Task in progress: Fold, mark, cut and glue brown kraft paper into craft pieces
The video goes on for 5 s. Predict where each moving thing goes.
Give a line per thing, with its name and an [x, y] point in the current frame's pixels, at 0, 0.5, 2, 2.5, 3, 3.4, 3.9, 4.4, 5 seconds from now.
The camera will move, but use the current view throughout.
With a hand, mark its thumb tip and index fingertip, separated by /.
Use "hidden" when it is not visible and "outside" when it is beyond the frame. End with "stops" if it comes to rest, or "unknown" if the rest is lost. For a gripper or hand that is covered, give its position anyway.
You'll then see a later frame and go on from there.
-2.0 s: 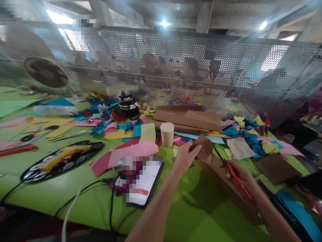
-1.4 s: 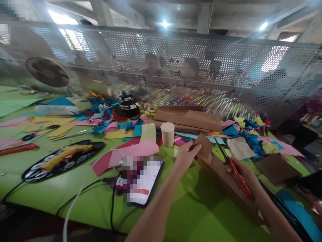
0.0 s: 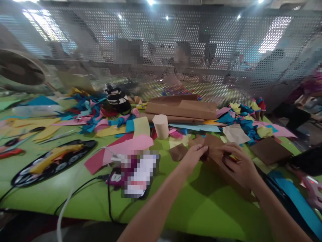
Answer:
small brown kraft paper piece: [211, 145] [220, 148] [223, 150] stops
left hand: [211, 146]/[209, 154] [217, 152]/[218, 159] [216, 158]/[219, 144] [207, 159]/[217, 143] [216, 151]/[214, 148] [216, 152]/[213, 150] [218, 154]/[215, 149] [214, 153]/[211, 149] [214, 153]/[214, 151]
right hand: [222, 156]/[217, 151] [222, 153]/[222, 156] [224, 153]/[225, 155] [226, 153]/[223, 154] [233, 147]/[233, 152] [232, 149]/[230, 152] [231, 149]/[231, 154] [230, 150]/[229, 154] [232, 149]/[231, 154]

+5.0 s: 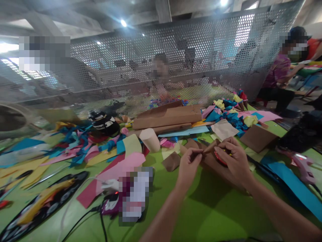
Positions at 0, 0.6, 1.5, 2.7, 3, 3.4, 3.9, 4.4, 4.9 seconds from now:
small brown kraft paper piece: [210, 148] [210, 148] [208, 147] [210, 147] [209, 147] [207, 145] [209, 148] [211, 155] [209, 161]
left hand: [202, 155]/[203, 153] [202, 153]/[202, 151] [199, 155]/[197, 153] [202, 157]/[204, 154] [199, 157]/[202, 154] [198, 155]/[201, 152] [203, 157]/[202, 155] [205, 162]/[202, 160] [204, 163]/[201, 162]
right hand: [217, 147]/[217, 152] [217, 146]/[217, 152] [215, 150]/[214, 151] [216, 147]/[216, 152] [215, 148]/[215, 151] [221, 145]/[215, 146] [222, 144]/[216, 144] [221, 160]/[209, 152] [219, 159]/[211, 162]

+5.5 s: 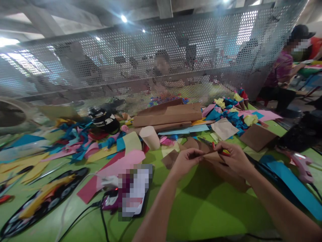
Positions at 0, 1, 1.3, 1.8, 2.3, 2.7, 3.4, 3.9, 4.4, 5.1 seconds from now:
small brown kraft paper piece: [211, 156] [213, 153] [213, 153] [212, 153] [212, 153] [211, 155] [212, 155] [209, 158] [203, 158] [204, 155]
red-handled scissors: [220, 151] [221, 154] [221, 155] [221, 155] [220, 155] [219, 152] [220, 151] [221, 155] [222, 160] [219, 158]
left hand: [206, 160]/[205, 155] [204, 156]/[203, 155] [202, 155]/[205, 154] [203, 153]/[201, 154] [203, 152]/[200, 155] [203, 151]/[201, 157] [209, 163]/[212, 145] [211, 164]/[209, 162] [209, 171]/[207, 165] [204, 166]/[205, 164]
right hand: [217, 153]/[216, 155] [218, 150]/[213, 150] [219, 150]/[214, 149] [219, 150]/[213, 149] [222, 153]/[213, 149] [220, 152]/[213, 151] [212, 157]/[210, 154] [214, 153]/[211, 150] [209, 163]/[205, 160] [209, 160]/[208, 161]

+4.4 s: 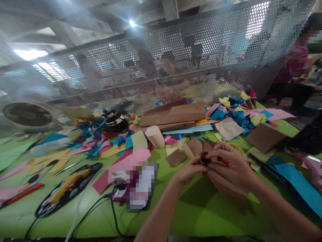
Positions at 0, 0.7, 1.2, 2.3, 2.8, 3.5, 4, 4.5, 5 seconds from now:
small brown kraft paper piece: [205, 157] [206, 154] [205, 155] [208, 147] [212, 147] [213, 145] [213, 145] stops
red-handled scissors: [223, 160] [221, 158] [219, 155] [228, 152] [225, 159] [223, 158] [223, 157] [225, 150] [226, 150]
left hand: [210, 171]/[209, 164] [206, 166]/[206, 163] [207, 166]/[207, 163] [207, 155]/[208, 158] [206, 154]/[207, 160] [204, 150]/[204, 157] [204, 152]/[203, 155] [206, 155]/[206, 160] [206, 154]/[204, 159]
right hand: [210, 162]/[205, 159] [210, 159]/[209, 160] [211, 158]/[209, 162] [216, 150]/[213, 147] [217, 147]/[218, 150] [220, 144]/[226, 149] [219, 145]/[225, 151] [217, 149]/[215, 152] [216, 152]/[214, 145]

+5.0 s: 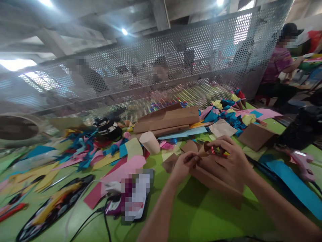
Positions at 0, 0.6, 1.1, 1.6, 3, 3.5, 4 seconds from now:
red-handled scissors: [219, 151] [218, 153] [220, 153] [219, 155] [218, 158] stops
left hand: [201, 157]/[200, 162] [201, 157]/[200, 162] [203, 160]/[204, 163] [203, 161]/[205, 161] [197, 155]/[199, 155] stops
right hand: [210, 154]/[208, 148] [208, 158]/[206, 151] [211, 153]/[211, 157] [211, 150]/[212, 154] [213, 146]/[216, 148] [213, 147]/[215, 150] [210, 147]/[215, 151]

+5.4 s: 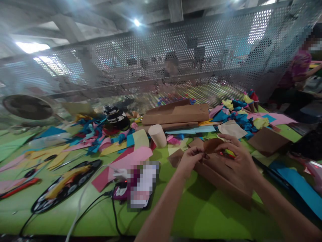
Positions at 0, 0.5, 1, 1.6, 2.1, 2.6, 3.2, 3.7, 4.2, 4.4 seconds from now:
left hand: [207, 154]/[204, 153] [208, 154]/[205, 156] [212, 158]/[207, 155] [213, 156]/[209, 155] [212, 157]/[210, 155] [213, 155]/[211, 158] [213, 156]/[211, 160] [213, 159]/[210, 162] stops
right hand: [217, 154]/[216, 153] [214, 157]/[212, 159] [213, 156]/[215, 159] [214, 154]/[217, 157] [214, 154]/[217, 157] [216, 153]/[218, 157] [216, 157]/[216, 159] [214, 159]/[213, 159] stops

